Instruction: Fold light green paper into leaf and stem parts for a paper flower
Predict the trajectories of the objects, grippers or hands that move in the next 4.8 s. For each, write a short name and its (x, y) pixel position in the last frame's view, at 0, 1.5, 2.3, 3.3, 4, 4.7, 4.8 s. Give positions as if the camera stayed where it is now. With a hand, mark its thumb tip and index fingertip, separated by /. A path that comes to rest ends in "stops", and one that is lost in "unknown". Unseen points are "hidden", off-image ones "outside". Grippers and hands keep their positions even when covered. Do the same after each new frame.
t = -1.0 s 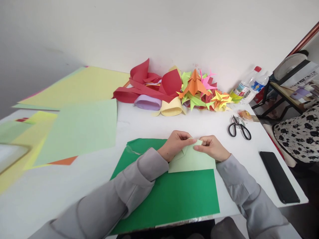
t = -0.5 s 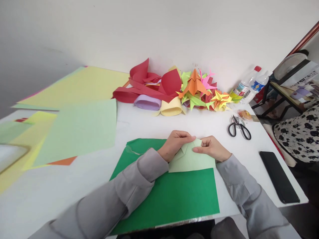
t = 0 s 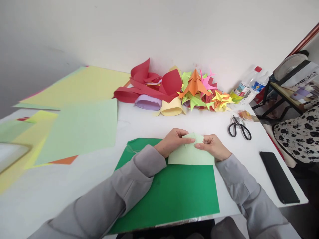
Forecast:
folded light green paper: (192, 151) (196, 142) (197, 140) (198, 158) (196, 161) (197, 156) (197, 156)
left hand: (197, 142)/(191, 143) (195, 137)/(189, 140) (197, 138)/(193, 139) (198, 146)/(194, 151) (198, 147)/(186, 150) (198, 143)/(189, 149) (197, 143)/(192, 149)
right hand: (194, 147)/(205, 149) (199, 139)/(206, 142) (200, 136)/(208, 142) (197, 143)/(200, 146) (196, 140)/(198, 145) (199, 135)/(206, 144) (199, 136)/(205, 144)

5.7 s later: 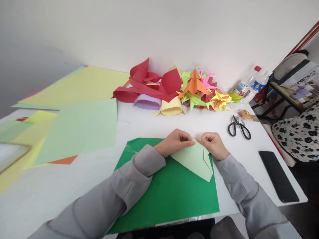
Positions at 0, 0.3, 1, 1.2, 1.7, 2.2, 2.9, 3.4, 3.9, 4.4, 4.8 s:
folded light green paper: (195, 159) (197, 157) (198, 152) (200, 143) (194, 143) (189, 140) (203, 122) (190, 124) (200, 133) (188, 156) (193, 150)
left hand: (198, 144)/(191, 148) (197, 141)/(191, 146) (195, 134)/(176, 138) (186, 122)/(177, 134) (202, 145)/(200, 133) (198, 140)/(194, 128) (193, 132)/(189, 127) (196, 136)/(193, 127) (191, 136)/(186, 123) (189, 141)/(190, 139) (191, 141)/(191, 131)
right hand: (196, 138)/(203, 146) (198, 136)/(204, 144) (203, 132)/(207, 141) (208, 128)/(211, 136) (202, 131)/(206, 139) (201, 132)/(203, 138) (212, 128)/(209, 128) (199, 141)/(192, 132) (229, 123)/(217, 124) (203, 136)/(202, 131) (197, 140)/(196, 136)

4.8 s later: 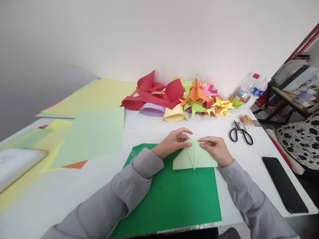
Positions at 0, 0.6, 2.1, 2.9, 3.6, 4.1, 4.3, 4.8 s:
folded light green paper: (194, 156) (193, 149) (195, 152) (195, 154) (194, 155) (192, 159) stops
left hand: (193, 146)/(193, 137) (192, 147)/(195, 143) (195, 139)/(193, 140) (193, 143)/(193, 135) (196, 145)/(192, 145) (196, 147)/(192, 147) (197, 148)/(193, 150) (199, 148)/(186, 154)
right hand: (199, 146)/(198, 142) (201, 148)/(198, 140) (199, 140)/(205, 143) (199, 142)/(207, 139) (201, 139)/(200, 141) (197, 146)/(197, 146) stops

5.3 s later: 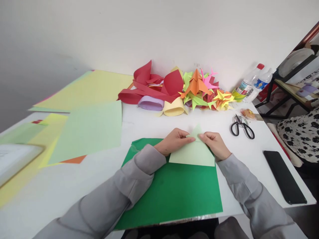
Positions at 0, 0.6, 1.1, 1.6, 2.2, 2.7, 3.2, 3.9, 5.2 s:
left hand: (197, 140)/(185, 146) (198, 139)/(186, 144) (198, 141)/(181, 142) (199, 143)/(181, 144) (198, 140)/(182, 145) (195, 130)/(188, 143) (198, 141)/(194, 146) (199, 142)/(196, 145) (196, 138)/(190, 140)
right hand: (200, 134)/(205, 144) (198, 137)/(206, 144) (197, 136)/(206, 145) (194, 139)/(206, 145) (195, 139)/(203, 147) (195, 141)/(198, 146) (195, 141)/(196, 146) (196, 140)/(197, 146) (198, 137)/(209, 143)

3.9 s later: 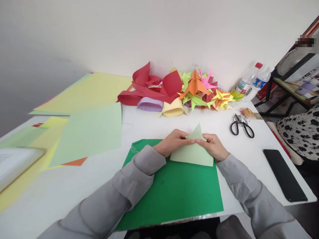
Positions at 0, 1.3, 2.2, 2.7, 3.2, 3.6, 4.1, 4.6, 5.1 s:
folded light green paper: (193, 151) (196, 148) (201, 152) (201, 155) (201, 153) (200, 152) (201, 153) (201, 156) (201, 156)
left hand: (198, 142)/(196, 145) (195, 138)/(190, 140) (197, 142)/(195, 142) (199, 146)/(197, 142) (198, 143)/(193, 141) (197, 142)/(191, 142) (199, 139)/(194, 142) (196, 134)/(196, 138) (194, 131)/(193, 134)
right hand: (196, 140)/(197, 146) (198, 137)/(209, 143) (197, 141)/(203, 146) (194, 146)/(201, 147) (196, 144)/(201, 147) (197, 142)/(200, 148) (196, 142)/(201, 149) (195, 144)/(202, 150) (195, 144)/(201, 150)

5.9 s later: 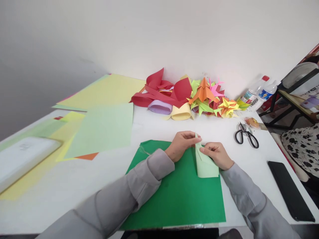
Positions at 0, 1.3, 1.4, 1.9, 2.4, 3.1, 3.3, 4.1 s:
folded light green paper: (205, 163) (205, 163) (205, 163) (206, 165) (205, 164) (204, 162) (204, 162) (202, 148)
left hand: (203, 139)/(200, 139) (199, 132)/(199, 139) (202, 136)/(199, 141) (204, 145)/(198, 148) (205, 148)/(201, 147) (204, 149)/(201, 148) (205, 149)/(198, 149) (205, 144)/(201, 145)
right hand: (200, 149)/(206, 156) (200, 150)/(205, 157) (200, 150)/(206, 156) (201, 152)/(214, 159) (202, 150)/(214, 158) (202, 151)/(214, 159) (202, 150)/(214, 159) (206, 144)/(209, 153)

